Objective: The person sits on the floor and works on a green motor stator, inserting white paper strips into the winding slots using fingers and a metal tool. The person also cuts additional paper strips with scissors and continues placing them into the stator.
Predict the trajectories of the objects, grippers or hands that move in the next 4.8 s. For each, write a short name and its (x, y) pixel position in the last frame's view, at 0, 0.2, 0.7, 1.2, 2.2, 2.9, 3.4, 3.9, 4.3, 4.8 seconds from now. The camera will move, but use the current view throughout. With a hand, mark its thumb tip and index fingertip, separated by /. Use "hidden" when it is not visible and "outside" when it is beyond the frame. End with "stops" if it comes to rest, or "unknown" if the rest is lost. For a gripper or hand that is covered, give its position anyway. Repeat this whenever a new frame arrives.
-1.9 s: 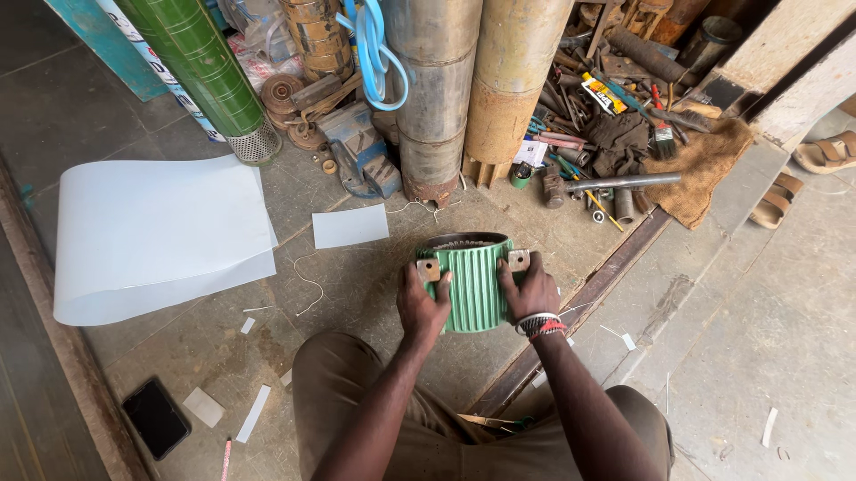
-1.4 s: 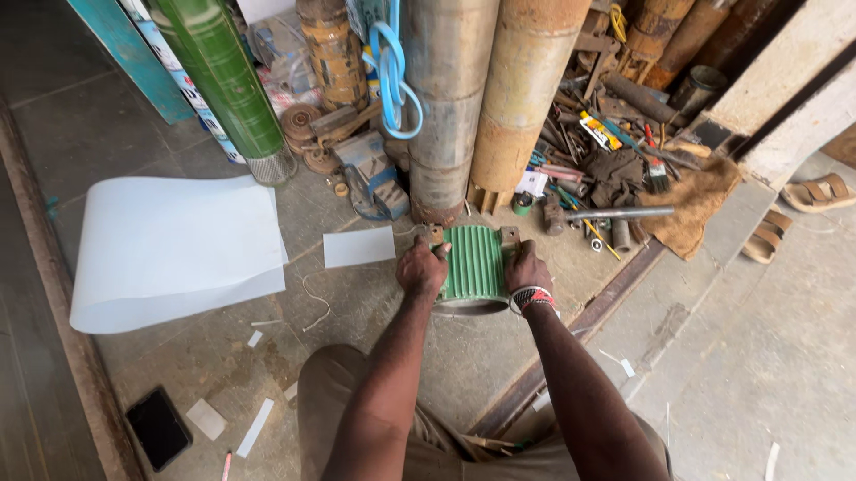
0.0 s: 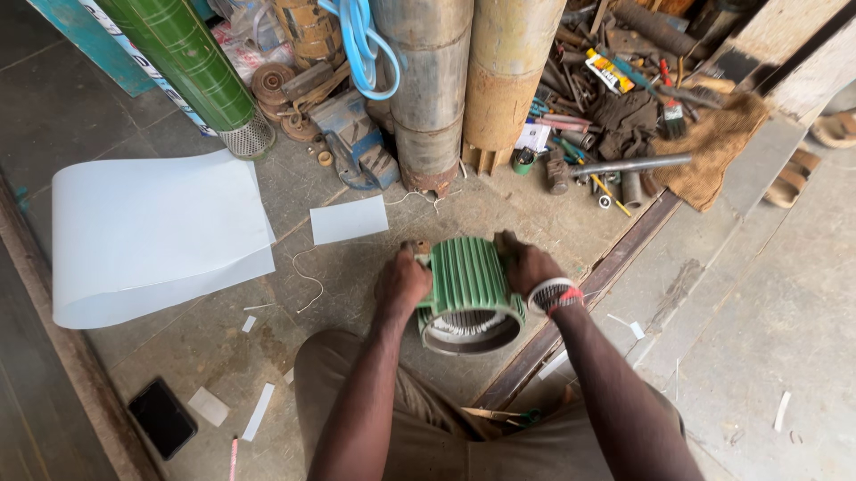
green motor stator: (469, 294) (463, 285) (458, 276) (459, 278) (457, 277) (438, 292) (430, 284) stops
left hand: (422, 266)/(407, 247) (415, 250)/(403, 244) (408, 231)/(406, 248) (409, 231)/(405, 251) (405, 230)/(397, 245) (370, 293)/(372, 286) (362, 280)/(371, 291) (356, 280)/(367, 292) stops
right hand: (504, 248)/(502, 234) (487, 226)/(490, 218) (470, 213)/(473, 207) (471, 216)/(471, 208) (466, 208)/(465, 201) (490, 257)/(473, 249) (477, 245)/(465, 242) stops

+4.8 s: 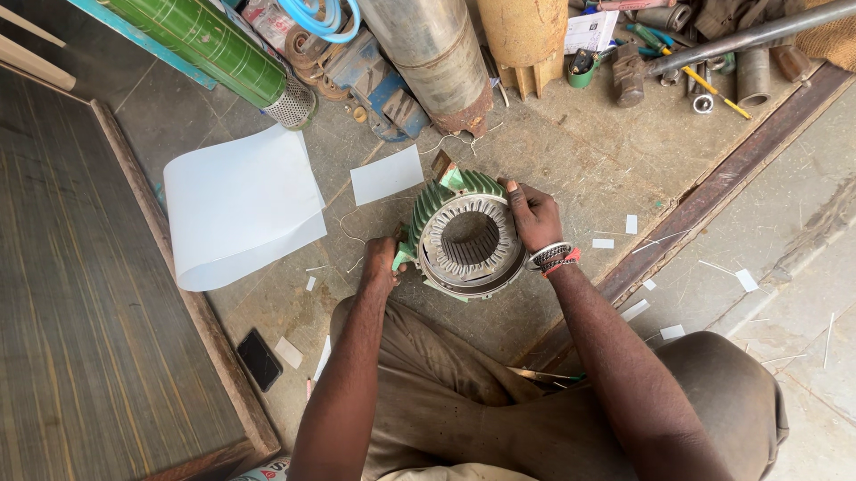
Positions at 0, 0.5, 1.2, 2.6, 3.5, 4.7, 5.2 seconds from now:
green motor stator: (465, 234) (472, 230) (493, 218) (531, 207) stops
green-handled scissors: (551, 377) (551, 377) (551, 377) (586, 317) (555, 255) (543, 255) (533, 248)
left hand: (394, 238)/(406, 250) (400, 237)/(415, 245) (427, 211)/(430, 225) (478, 153)/(498, 157) (490, 150)/(499, 158) (500, 156)/(491, 153) (497, 153)/(489, 149)
right hand: (509, 184)/(502, 183) (517, 179)/(505, 179) (553, 166)/(547, 195) (597, 310)/(586, 295) (628, 273)/(580, 250) (591, 279)/(567, 241) (589, 269)/(564, 242)

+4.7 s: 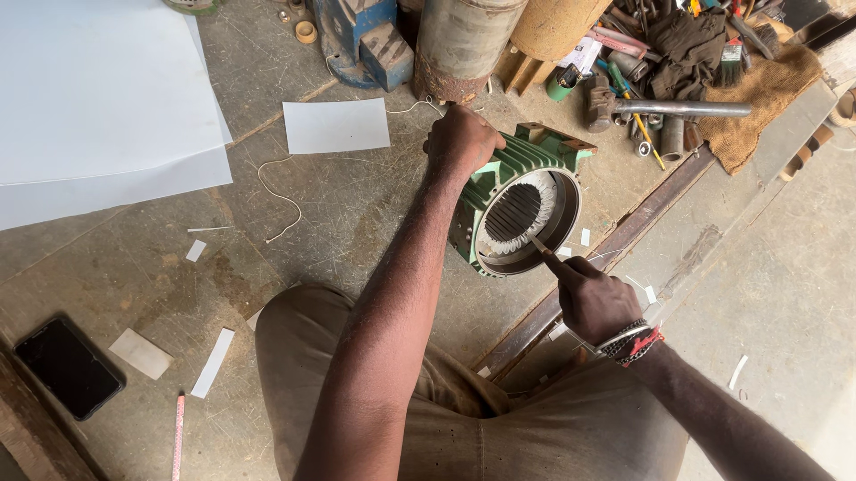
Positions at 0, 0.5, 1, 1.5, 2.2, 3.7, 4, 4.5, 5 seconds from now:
green motor stator: (519, 207) (521, 205) (521, 206) (521, 208) (520, 207) (519, 204) (512, 205) (499, 201) (494, 201)
green-handled scissors: (551, 257) (547, 248) (548, 250) (545, 254) (544, 251) (582, 275) (595, 258) (580, 236) (577, 238)
left hand: (499, 144)/(482, 137) (499, 139)/(483, 132) (502, 143)/(480, 134) (503, 144)/(489, 139) (503, 145)/(493, 142) (502, 143)/(477, 130) (490, 134)/(490, 142) (483, 134)/(478, 136) (473, 132)/(479, 131)
right hand: (566, 284)/(548, 245) (569, 275)/(549, 246) (580, 287)/(549, 241) (570, 297)/(546, 245) (582, 292)/(546, 250) (592, 298)/(585, 256) (583, 281)/(600, 244) (549, 248)/(561, 224) (543, 251)/(555, 225)

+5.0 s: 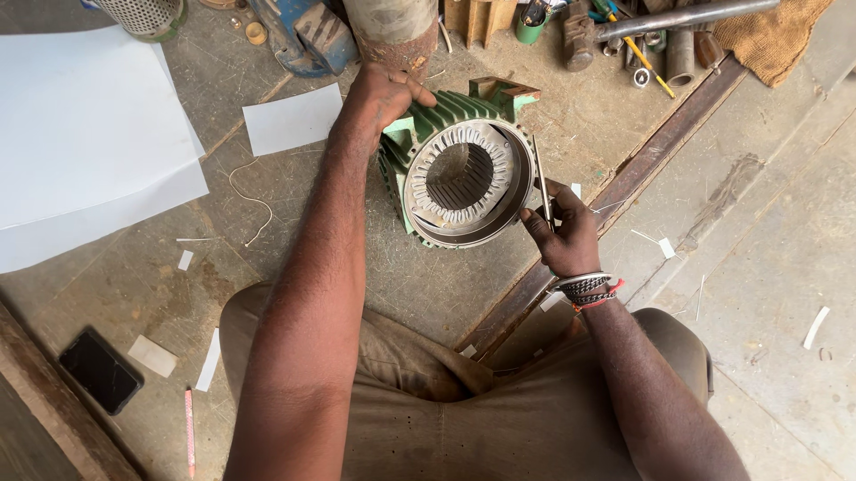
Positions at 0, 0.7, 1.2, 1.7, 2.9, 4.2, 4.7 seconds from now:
green motor stator: (461, 168) (462, 168) (476, 166) (513, 173) (553, 151) (555, 147) (555, 144)
green-handled scissors: (544, 194) (569, 171) (562, 77) (632, 179) (669, 184) (595, 207) (594, 204)
left hand: (425, 98)/(432, 96) (423, 94)/(433, 101) (458, 75)/(456, 91) (567, 105)/(545, 118) (544, 132)/(572, 83) (548, 126)/(577, 82) (549, 124)/(580, 79)
right hand: (523, 214)/(535, 183) (550, 188)/(561, 169) (549, 87)/(552, 88) (622, 169)/(621, 168) (663, 184)/(653, 193) (609, 235)/(594, 200) (620, 252)/(600, 198)

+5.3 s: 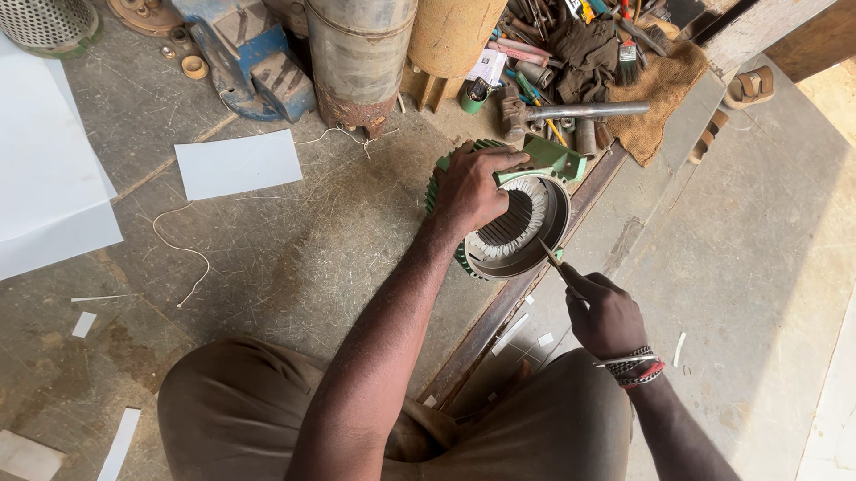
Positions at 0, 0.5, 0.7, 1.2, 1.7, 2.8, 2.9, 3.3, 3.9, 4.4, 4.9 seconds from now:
green-handled scissors: (562, 269) (554, 266) (546, 254) (546, 251) (551, 258) (549, 254) (548, 254) (569, 263) (566, 259) (569, 254) (554, 238)
right hand: (571, 295)/(561, 264) (559, 283)/(549, 252) (565, 282)/(548, 252) (569, 285)/(553, 249) (558, 277)/(552, 247) (565, 275)/(544, 246) (564, 276)/(544, 246) (583, 284)/(568, 257) (574, 278)/(565, 249) (575, 267)/(567, 239) (587, 266)/(555, 230)

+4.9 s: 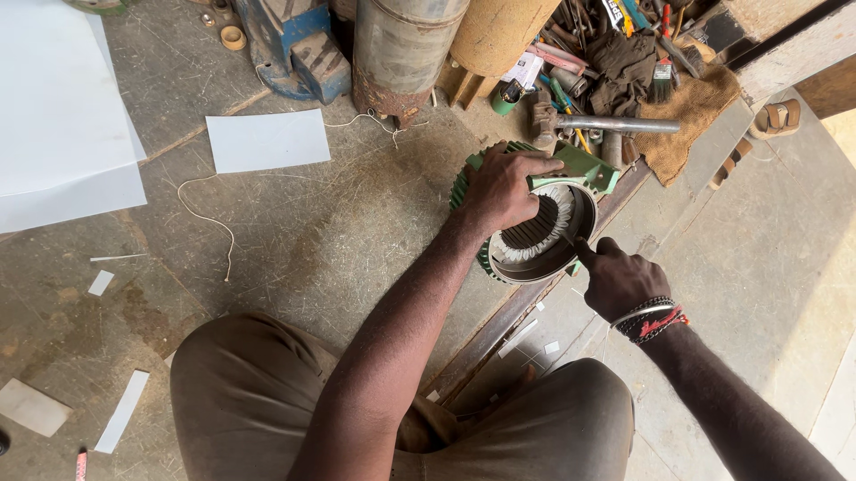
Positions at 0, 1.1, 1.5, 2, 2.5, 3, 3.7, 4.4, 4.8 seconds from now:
green-handled scissors: (575, 244) (579, 249) (586, 256) (600, 266) (640, 291) (524, 344) (470, 343) stops
right hand: (603, 277)/(575, 238) (597, 271)/(571, 238) (588, 270)/(578, 245) (592, 264)/(589, 264) (636, 294)/(624, 283) (524, 355)/(514, 333) (547, 263)/(550, 260) (555, 248)/(560, 241) (544, 251)/(556, 246)

